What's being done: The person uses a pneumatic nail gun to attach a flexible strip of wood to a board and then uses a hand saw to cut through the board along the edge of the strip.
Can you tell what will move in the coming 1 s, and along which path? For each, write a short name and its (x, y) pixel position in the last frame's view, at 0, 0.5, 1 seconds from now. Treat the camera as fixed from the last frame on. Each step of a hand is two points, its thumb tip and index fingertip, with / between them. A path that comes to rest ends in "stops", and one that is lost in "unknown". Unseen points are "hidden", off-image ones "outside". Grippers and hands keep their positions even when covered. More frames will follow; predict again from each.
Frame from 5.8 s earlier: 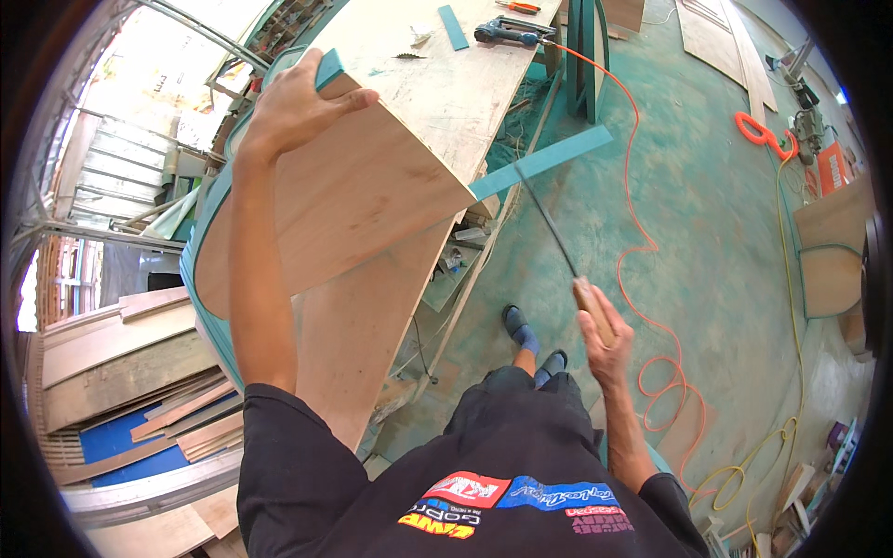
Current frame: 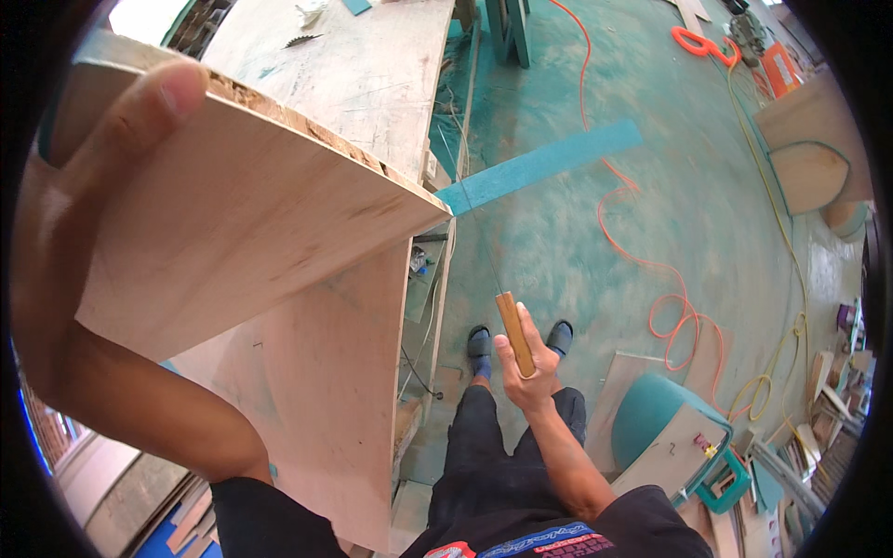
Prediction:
hand saw with wooden handle: (504, 296) (479, 311) (471, 313)
right hand: (501, 337)/(523, 302) (467, 349)/(492, 322) (463, 342)/(487, 314)

